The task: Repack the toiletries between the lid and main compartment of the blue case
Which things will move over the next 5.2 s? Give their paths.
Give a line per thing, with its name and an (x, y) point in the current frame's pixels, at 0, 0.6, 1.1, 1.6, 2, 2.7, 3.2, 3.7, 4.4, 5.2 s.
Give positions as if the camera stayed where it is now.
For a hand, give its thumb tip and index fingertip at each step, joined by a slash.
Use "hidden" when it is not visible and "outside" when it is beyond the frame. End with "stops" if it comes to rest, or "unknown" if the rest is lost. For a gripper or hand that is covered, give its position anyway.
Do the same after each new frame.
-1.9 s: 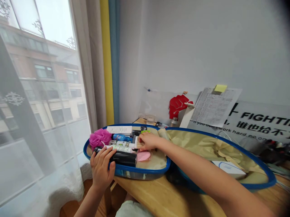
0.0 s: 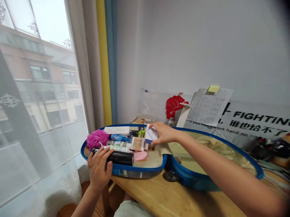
blue suitcase: (171, 157) (171, 157) (171, 157) (171, 157) (171, 158) (167, 162) (163, 160) (161, 156) (171, 152) (181, 155)
white box with blue curve: (151, 134) (138, 142) (137, 143) (130, 137) (130, 137) (130, 137) (130, 137) (130, 137) (131, 132) (186, 152)
left hand: (110, 161)/(113, 150) (110, 160)/(113, 150) (110, 160)/(113, 149) (113, 163)/(115, 150) (150, 172)/(151, 161) (126, 158)/(128, 150) (118, 153)/(122, 146) (120, 152)/(124, 145) (134, 134)/(123, 131) (188, 156)/(185, 142)
right hand: (152, 145)/(149, 129) (138, 153)/(135, 139) (138, 147)/(135, 137) (199, 166)/(194, 160) (222, 188)/(216, 179) (203, 195)/(197, 189) (207, 197)/(201, 188) (241, 183)/(226, 173) (244, 187)/(229, 177) (247, 197)/(236, 179)

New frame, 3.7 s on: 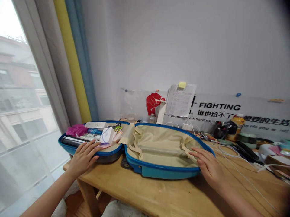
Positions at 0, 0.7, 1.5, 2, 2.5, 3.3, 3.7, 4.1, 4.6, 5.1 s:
white box with blue curve: (107, 136) (110, 133) (159, 143) (184, 161) (187, 160) (183, 160) stops
long white carton: (96, 125) (96, 125) (96, 125) (96, 125) (96, 125) (102, 124) (103, 124) (112, 115) (171, 141) (167, 150)
left hand: (97, 155)/(102, 147) (114, 134)/(103, 133) (160, 146)/(159, 135) (184, 169)/(183, 155) (189, 168)/(184, 152) (104, 125)/(102, 120) (104, 128)/(104, 124) (109, 120)/(110, 112) (166, 149)/(171, 133) (167, 156)/(168, 142)
right hand: (197, 159)/(190, 154) (200, 162)/(193, 157) (202, 169)/(197, 157) (202, 170)/(196, 157) stops

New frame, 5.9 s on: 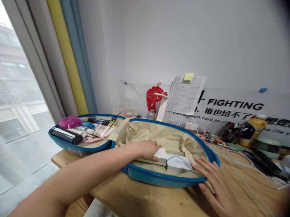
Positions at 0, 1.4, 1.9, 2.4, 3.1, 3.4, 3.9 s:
black cylindrical bottle: (67, 136) (67, 136) (69, 139) (70, 125) (156, 156) (154, 163) (154, 166)
left hand: (158, 161)/(161, 147) (99, 126)/(108, 121) (64, 141)/(81, 133) (74, 130)/(79, 121) (160, 165)/(166, 147) (157, 174)/(159, 156) (152, 173)/(156, 158)

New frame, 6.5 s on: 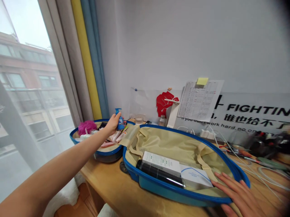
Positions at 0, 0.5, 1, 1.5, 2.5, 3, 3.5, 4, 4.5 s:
small blue bottle: (120, 121) (173, 144) (186, 153) (190, 160) stops
white and green bottle: (86, 137) (86, 137) (86, 137) (86, 137) (86, 137) (92, 139) (93, 133) (156, 131) (160, 148)
left hand: (124, 111)/(121, 115) (173, 153)/(176, 142) (187, 158)/(185, 150) (189, 161)/(191, 156) (134, 123)/(133, 120) (86, 141)/(94, 135) (92, 135)/(94, 131) (152, 136)/(157, 127) (159, 152)/(161, 146)

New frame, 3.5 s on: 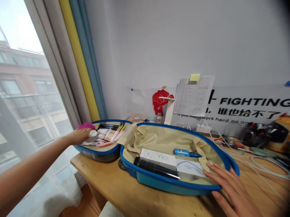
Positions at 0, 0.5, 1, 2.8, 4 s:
white and green bottle: (91, 134) (150, 128) (156, 145) (152, 147) (152, 147)
white patterned tube: hidden hidden hidden (95, 133) (157, 136)
left hand: (90, 136)/(93, 133) (148, 133)/(152, 124) (156, 149)/(158, 143) (96, 137)/(100, 133) (153, 139)/(157, 130)

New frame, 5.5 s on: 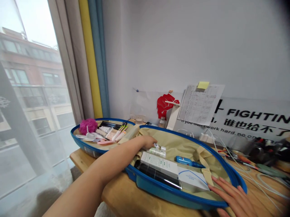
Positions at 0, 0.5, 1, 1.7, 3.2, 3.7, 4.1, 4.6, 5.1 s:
pack of cotton swabs: (112, 134) (112, 134) (113, 135) (194, 164) (192, 177) stops
pink comb: (106, 142) (106, 142) (106, 142) (106, 142) (106, 142) (106, 142) (106, 139) (126, 124) hidden

